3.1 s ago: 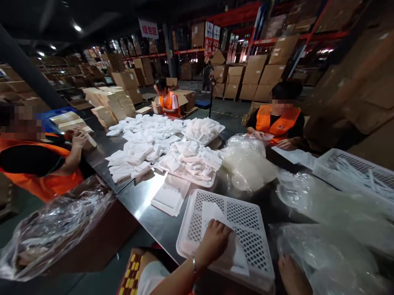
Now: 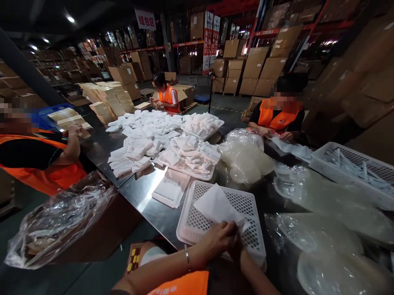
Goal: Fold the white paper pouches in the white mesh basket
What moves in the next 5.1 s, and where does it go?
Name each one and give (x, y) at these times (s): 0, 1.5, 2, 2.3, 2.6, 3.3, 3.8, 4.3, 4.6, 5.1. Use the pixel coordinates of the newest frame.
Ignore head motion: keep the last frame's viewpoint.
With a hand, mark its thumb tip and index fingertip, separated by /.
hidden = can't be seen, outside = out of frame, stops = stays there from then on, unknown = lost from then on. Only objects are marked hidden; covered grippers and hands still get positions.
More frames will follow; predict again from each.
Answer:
white paper pouch: (219, 208) (232, 218) (228, 221) (228, 219) (231, 218) (227, 211) (221, 221) (221, 218) (224, 212) (223, 216)

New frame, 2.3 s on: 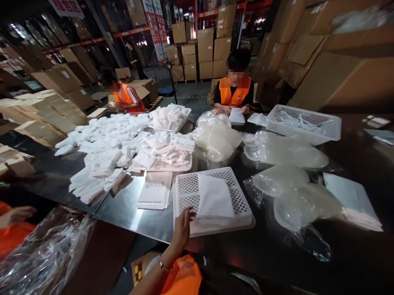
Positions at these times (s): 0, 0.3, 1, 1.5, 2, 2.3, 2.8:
left hand: (188, 209)/(193, 205) (202, 206)/(213, 205) (201, 200)/(208, 200) (199, 214)/(207, 204) (197, 208)/(201, 205) (193, 194)/(195, 204) (192, 194)/(195, 201)

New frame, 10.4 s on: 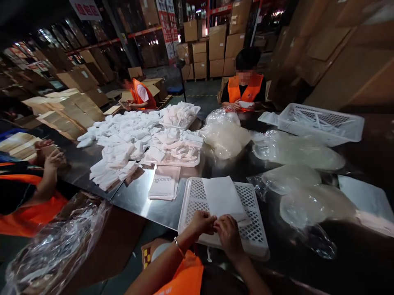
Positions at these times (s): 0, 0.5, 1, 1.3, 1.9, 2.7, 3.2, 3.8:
white paper pouch: (223, 200) (219, 202) (221, 203) (219, 205) (221, 200) (219, 200) (218, 200) (217, 194)
left hand: (218, 214)/(212, 222) (211, 213)/(202, 219) (200, 206)/(209, 199) (212, 215)/(219, 210) (207, 203)/(216, 196) (203, 206)/(214, 199) (203, 206)/(211, 203) (199, 193)/(204, 198)
right hand: (217, 223)/(215, 225) (289, 250)/(267, 244) (279, 247)/(290, 242) (232, 208)/(222, 205) (236, 210)/(227, 204) (236, 209)/(225, 206) (235, 215)/(225, 210) (234, 198)/(233, 203)

